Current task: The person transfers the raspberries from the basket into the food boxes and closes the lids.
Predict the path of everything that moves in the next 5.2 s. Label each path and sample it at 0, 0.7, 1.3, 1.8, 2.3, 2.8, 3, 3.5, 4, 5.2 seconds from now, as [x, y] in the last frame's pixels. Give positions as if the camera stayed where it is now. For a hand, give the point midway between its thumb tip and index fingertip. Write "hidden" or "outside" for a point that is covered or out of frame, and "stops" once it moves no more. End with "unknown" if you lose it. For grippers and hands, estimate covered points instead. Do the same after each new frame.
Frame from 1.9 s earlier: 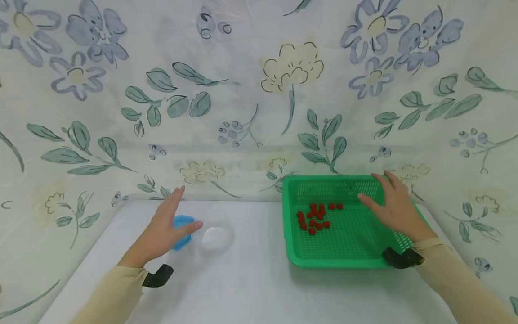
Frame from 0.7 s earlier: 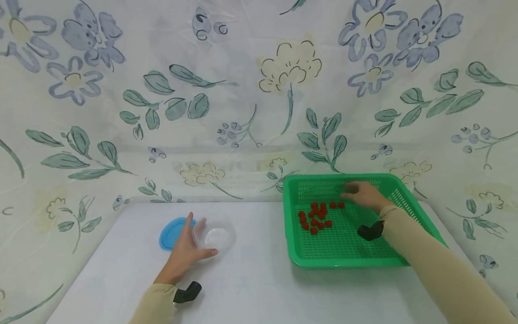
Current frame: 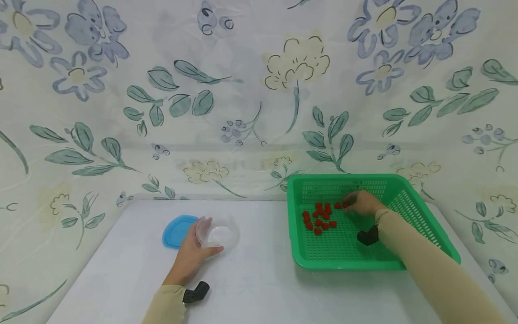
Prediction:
red raspberry: [345, 205] [348, 207] [346, 204] [342, 200] [331, 200] [315, 208] [304, 211] [273, 221] [248, 225] [228, 227]
right hand: [330, 206] [334, 210] [333, 205] [327, 202] [316, 203] [299, 210] [289, 214] [259, 224] [236, 227] [215, 229]

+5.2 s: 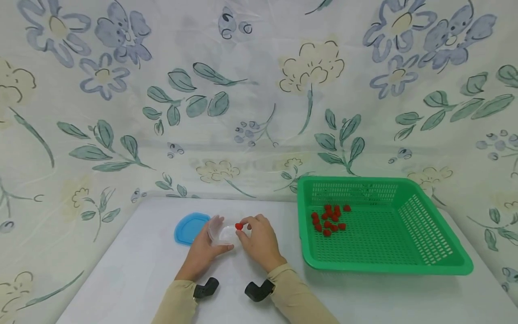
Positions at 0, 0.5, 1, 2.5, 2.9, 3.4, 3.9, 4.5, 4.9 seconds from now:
red raspberry: [239, 226] [235, 240] stops
right hand: [226, 227] [225, 225] [222, 221] [296, 185] [320, 180] [331, 183] [336, 195] [333, 204] [332, 207]

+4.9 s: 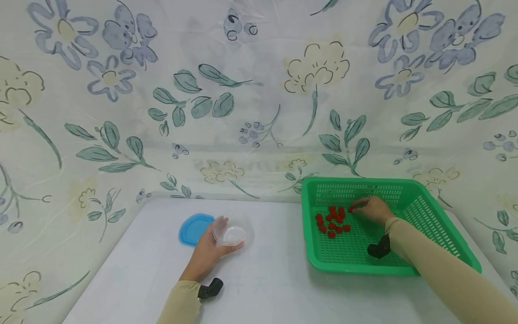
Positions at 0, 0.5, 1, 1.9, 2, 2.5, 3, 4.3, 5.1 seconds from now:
red raspberry: [351, 210] [352, 210] [351, 209] [342, 198] [340, 198] [329, 197] [312, 204] [261, 221] [245, 225]
right hand: [337, 209] [338, 211] [337, 209] [327, 198] [326, 198] [316, 198] [299, 206] [250, 222] [234, 225]

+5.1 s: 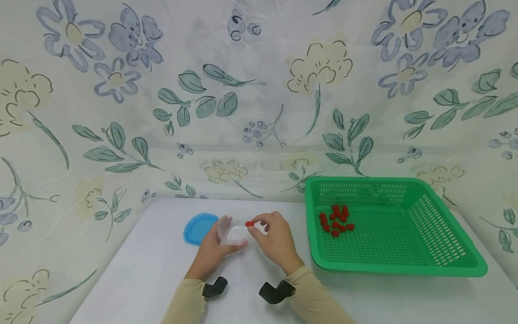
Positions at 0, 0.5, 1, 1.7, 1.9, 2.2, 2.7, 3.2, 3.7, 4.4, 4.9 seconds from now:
right hand: [238, 224] [234, 226] [234, 227] [235, 226] [234, 225] [234, 224] [238, 219] [256, 211] [285, 198] [326, 185] [335, 185]

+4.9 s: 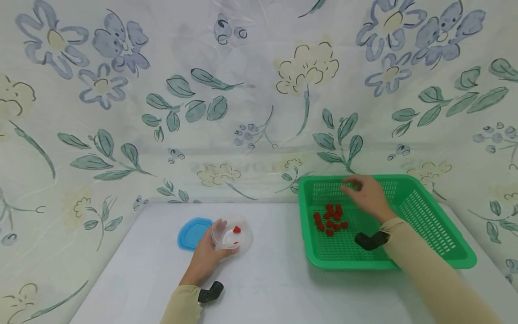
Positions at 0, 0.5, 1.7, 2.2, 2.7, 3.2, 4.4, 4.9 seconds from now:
red raspberry: [339, 212] [339, 212] [339, 212] [339, 212] [340, 208] [339, 203] [314, 208] [291, 216]
right hand: [327, 185] [329, 195] [325, 213] [324, 213] [323, 205] [324, 201] [299, 209] [278, 217]

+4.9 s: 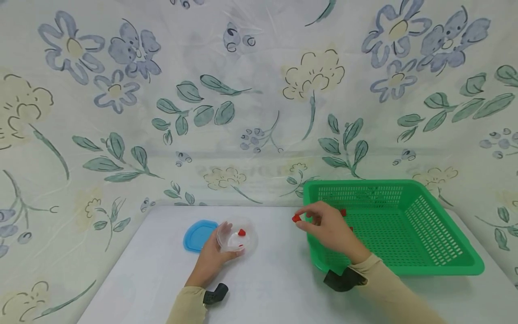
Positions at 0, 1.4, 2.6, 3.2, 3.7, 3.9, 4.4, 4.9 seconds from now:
red raspberry: [296, 219] [246, 231] stops
right hand: [283, 220] [235, 230] [230, 233] [230, 232] [227, 230] [227, 229] [235, 225] [263, 211]

